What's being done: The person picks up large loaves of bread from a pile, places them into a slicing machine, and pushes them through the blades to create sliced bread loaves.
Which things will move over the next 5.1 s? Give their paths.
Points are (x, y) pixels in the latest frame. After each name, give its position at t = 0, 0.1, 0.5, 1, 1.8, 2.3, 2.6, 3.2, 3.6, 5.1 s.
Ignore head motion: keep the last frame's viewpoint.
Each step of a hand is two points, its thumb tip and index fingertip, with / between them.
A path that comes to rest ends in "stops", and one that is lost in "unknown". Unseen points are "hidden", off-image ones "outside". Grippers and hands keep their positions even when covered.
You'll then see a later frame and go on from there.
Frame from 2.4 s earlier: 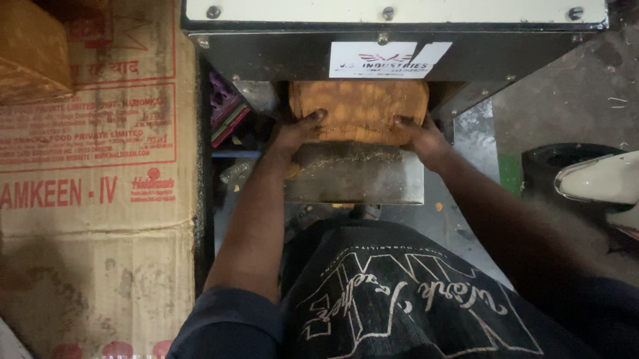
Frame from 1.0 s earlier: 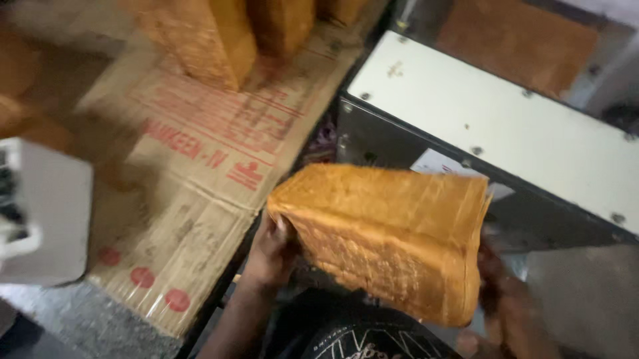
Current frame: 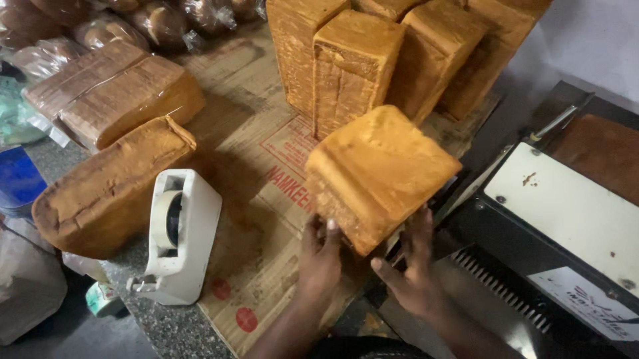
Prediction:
golden bread loaf: (379, 177) (399, 177) (414, 123) (398, 118) (384, 130) stops
golden bread loaf with dark edges: (115, 187) (115, 187) (115, 187) (115, 187) (115, 187) (115, 187) (115, 166) (219, 88) outside outside
left hand: (331, 224)/(318, 207) (345, 218)/(339, 206) (376, 176)/(355, 166) (363, 179)/(344, 161) (341, 186)/(325, 173) (62, 202)/(60, 212) (83, 182)/(99, 192) (153, 89)/(161, 83) (565, 138)/(534, 53) outside/(622, 123)
right hand: (376, 257)/(424, 206) (379, 248)/(424, 203) (425, 177)/(424, 159) (405, 169)/(407, 158) (407, 212)/(408, 191) (237, 156)/(246, 142) (204, 150)/(205, 147) (367, 70)/(392, 50) outside outside

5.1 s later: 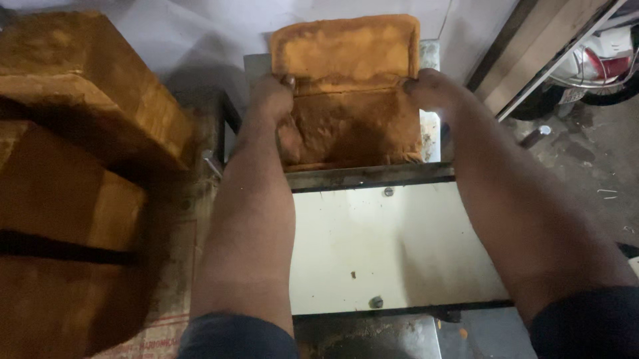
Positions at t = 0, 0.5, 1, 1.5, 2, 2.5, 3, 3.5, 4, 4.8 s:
golden bread loaf with dark edges: (345, 54) (347, 59) (353, 68) (356, 78) (356, 85) (357, 87) (355, 89) (354, 90) (353, 92) (349, 93)
left hand: (291, 77)/(279, 84) (294, 85)/(280, 87) (303, 81)/(273, 42) (305, 81)/(281, 48) (303, 77)/(286, 74) (305, 77)/(282, 73) (295, 80)/(280, 81) (296, 79)/(281, 80) (293, 82)/(279, 81) (287, 82)/(276, 79)
right hand: (405, 84)/(416, 92) (408, 89)/(417, 102) (406, 93)/(416, 103) (399, 92)/(419, 55) (399, 93)/(410, 82) (399, 95)/(413, 78) (400, 95)/(419, 87) (402, 98)/(420, 83) (400, 99)/(418, 88) (401, 85)/(411, 78)

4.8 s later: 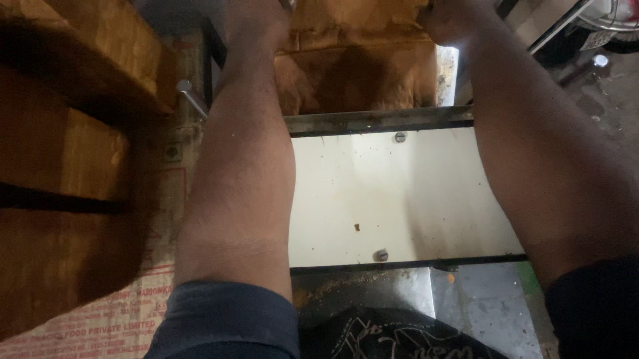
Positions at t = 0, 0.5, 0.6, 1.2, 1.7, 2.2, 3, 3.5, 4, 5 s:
golden bread loaf with dark edges: (356, 22) (355, 24) (356, 25) (358, 31) (357, 32) (357, 32) (356, 37) stops
right hand: (418, 16)/(431, 6) (414, 17)/(430, 8) (417, 14)/(430, 8) (421, 18)/(432, 13) (420, 24)/(433, 19) (417, 24)/(435, 21) (418, 21)/(439, 15) (419, 24)/(437, 17) stops

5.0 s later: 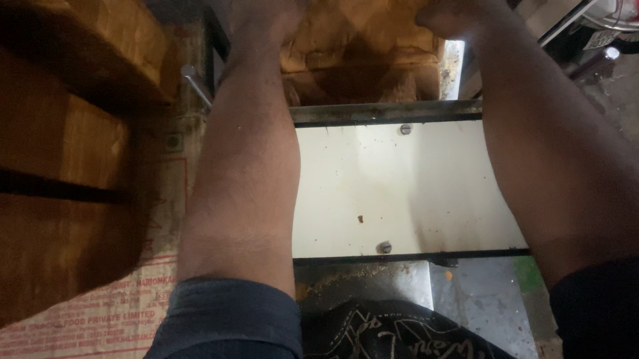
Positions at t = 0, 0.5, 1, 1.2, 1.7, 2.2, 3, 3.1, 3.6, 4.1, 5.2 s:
golden bread loaf: (360, 87) (360, 88) (360, 88) (361, 90) (361, 86) (359, 276) (367, 218) (377, 221) (374, 226) stops
golden bread loaf with dark edges: (361, 34) (361, 35) (361, 35) (362, 37) (362, 37) (351, 66) stops
right hand: (422, 16)/(441, 12) (421, 14)/(439, 9) (421, 13)/(437, 7) (420, 13)/(440, 10) (413, 18)/(431, 12) (462, 188)/(442, 165) (413, 229)/(411, 224) (415, 227)/(415, 217) (413, 234)/(417, 221) (408, 235)/(410, 223) (403, 245)/(403, 221)

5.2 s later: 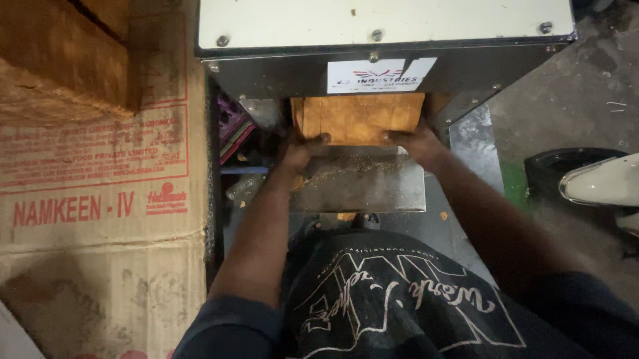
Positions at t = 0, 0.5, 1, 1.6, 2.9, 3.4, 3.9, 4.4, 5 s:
golden bread loaf: (357, 120) (360, 120) (360, 121) (359, 122) (354, 154) (245, 265) outside outside outside
left hand: (328, 136)/(309, 123) (331, 134)/(314, 125) (330, 135)/(312, 131) (330, 136)/(319, 136) (317, 151)/(307, 142) (189, 256)/(198, 226) outside outside outside
right hand: (385, 134)/(390, 115) (387, 139)/(391, 116) (386, 141)/(388, 128) (383, 142)/(391, 119) (389, 174)/(392, 143) (356, 295)/(329, 232) outside outside outside

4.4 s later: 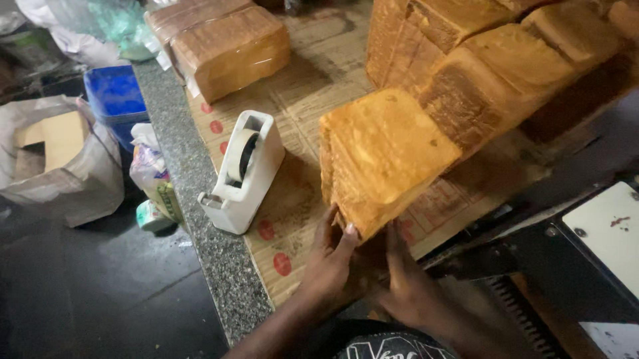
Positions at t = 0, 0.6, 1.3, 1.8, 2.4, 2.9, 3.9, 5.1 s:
golden bread loaf: (384, 165) (342, 49) (337, 39) (421, 47) hidden hidden hidden hidden
left hand: (353, 225)/(341, 201) (337, 108)/(324, 99) (334, 108)/(326, 108) (478, 114)/(468, 95) outside outside outside outside
right hand: (362, 276)/(395, 218) (342, 156)/(354, 132) (360, 194)/(375, 164) outside outside outside outside outside

